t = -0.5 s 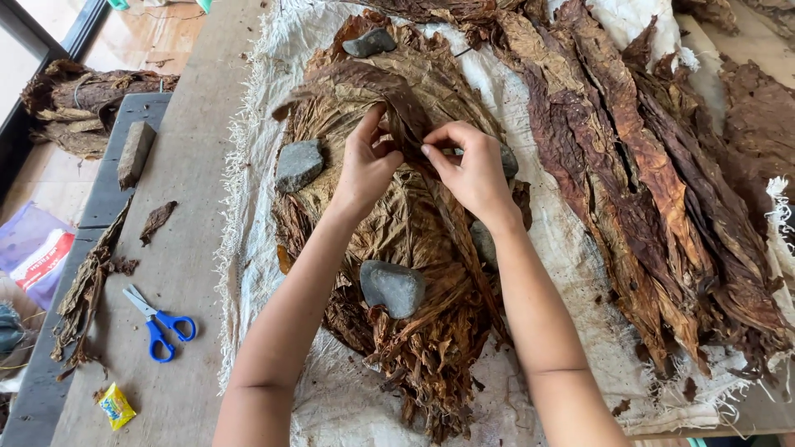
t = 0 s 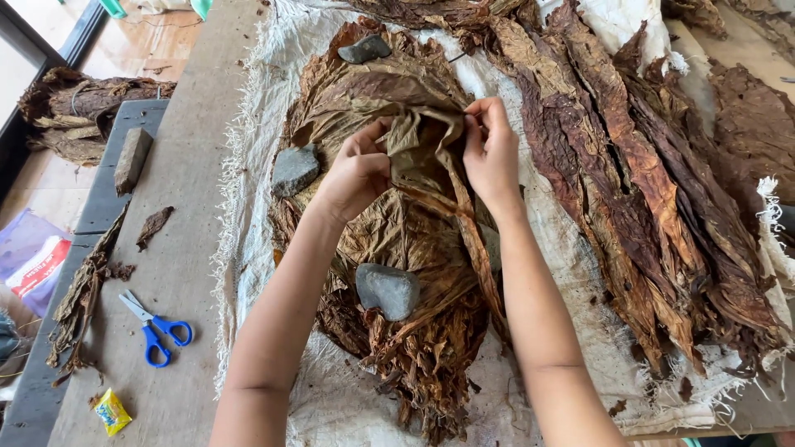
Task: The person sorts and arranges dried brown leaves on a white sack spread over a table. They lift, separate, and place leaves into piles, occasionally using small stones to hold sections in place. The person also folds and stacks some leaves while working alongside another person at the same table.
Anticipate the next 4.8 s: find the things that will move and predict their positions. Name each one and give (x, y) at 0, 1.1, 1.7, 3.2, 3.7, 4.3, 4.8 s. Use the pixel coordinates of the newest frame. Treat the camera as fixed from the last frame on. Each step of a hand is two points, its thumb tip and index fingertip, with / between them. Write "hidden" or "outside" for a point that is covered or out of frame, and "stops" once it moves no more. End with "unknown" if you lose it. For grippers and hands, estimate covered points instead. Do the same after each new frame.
large tan dried tobacco leaf: (416, 124) (460, 145) (422, 157) (438, 152) (415, 143) (404, 150) (388, 140)
left hand: (385, 174)/(398, 122) (436, 194)/(445, 145) (400, 144)/(390, 96) (442, 186)/(446, 180) (357, 113)/(372, 126) (362, 120)/(366, 114) (263, 66)/(256, 126)
right hand: (469, 121)/(466, 116) (453, 123)/(446, 108) (468, 139)/(443, 106) (455, 143)/(443, 114) (468, 135)/(511, 72) (432, 171)/(440, 151) (512, 120)/(514, 112)

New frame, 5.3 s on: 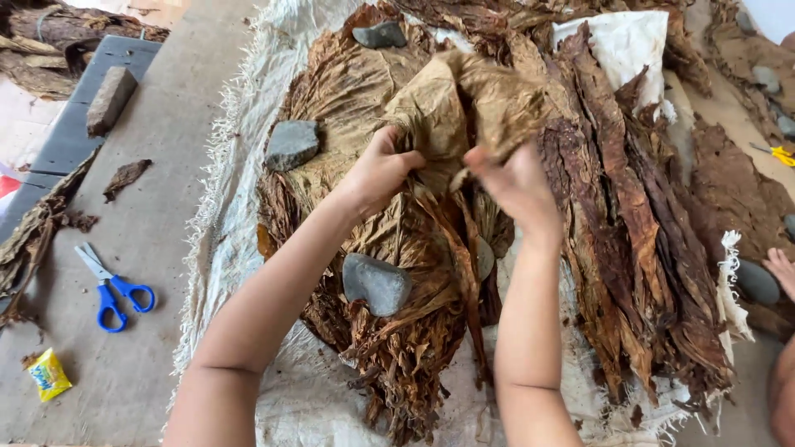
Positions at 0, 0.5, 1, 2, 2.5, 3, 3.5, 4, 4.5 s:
large tan dried tobacco leaf: (457, 124) (441, 145) (370, 67) (402, 111) (418, 122) (423, 123) (432, 105) (426, 112) (417, 113)
left hand: (425, 168)/(428, 157) (343, 148)/(355, 84) (322, 36)/outside (410, 138)/(401, 150) (406, 153)/(397, 96) (384, 148)/(393, 128) (424, 169)/(441, 133) (415, 158)/(415, 127) (409, 153)/(401, 110)
right hand: (476, 151)/(471, 106) (571, 129)/(560, 100) (420, 173)/(405, 171) (428, 145)/(435, 132) (456, 130)/(450, 120) (441, 144)/(446, 123) (423, 154)/(459, 92) (403, 187)/(412, 133) (429, 160)/(433, 134)

